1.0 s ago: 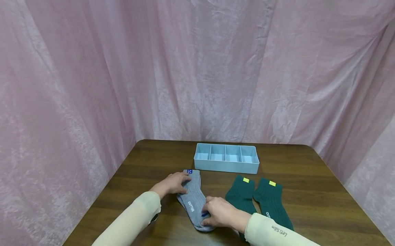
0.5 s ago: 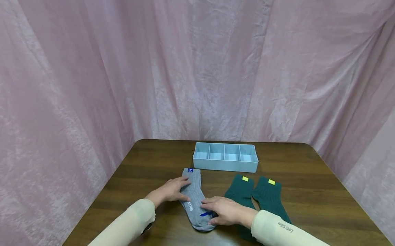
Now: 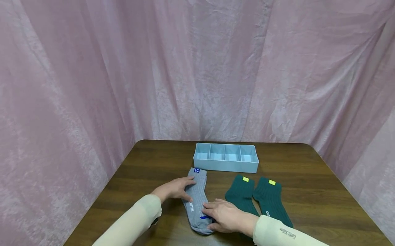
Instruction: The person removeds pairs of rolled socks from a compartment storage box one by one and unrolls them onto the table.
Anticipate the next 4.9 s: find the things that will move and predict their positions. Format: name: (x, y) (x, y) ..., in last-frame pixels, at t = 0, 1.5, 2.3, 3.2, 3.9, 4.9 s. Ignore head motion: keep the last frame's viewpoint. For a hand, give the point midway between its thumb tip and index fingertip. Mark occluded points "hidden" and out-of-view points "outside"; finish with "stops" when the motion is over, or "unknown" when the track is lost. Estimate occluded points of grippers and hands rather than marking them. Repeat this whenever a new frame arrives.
gray sock with blue stripe: (197, 200) (206, 202) (206, 203) (206, 203) (206, 202) (202, 200)
left hand: (193, 191) (205, 192) (195, 183) (194, 188) (193, 188) (187, 189)
right hand: (203, 218) (207, 224) (217, 191) (215, 197) stops

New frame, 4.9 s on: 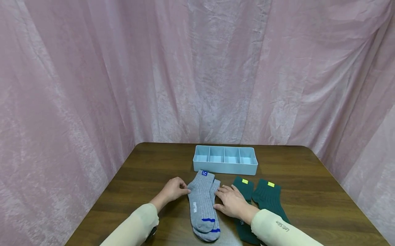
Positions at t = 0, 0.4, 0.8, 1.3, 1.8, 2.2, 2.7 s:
gray sock with blue stripe: (201, 201) (198, 200) (190, 197) (191, 197) (185, 201) (182, 203) (181, 203)
left hand: (186, 190) (182, 189) (175, 186) (185, 190) (179, 197) (177, 198) (177, 199)

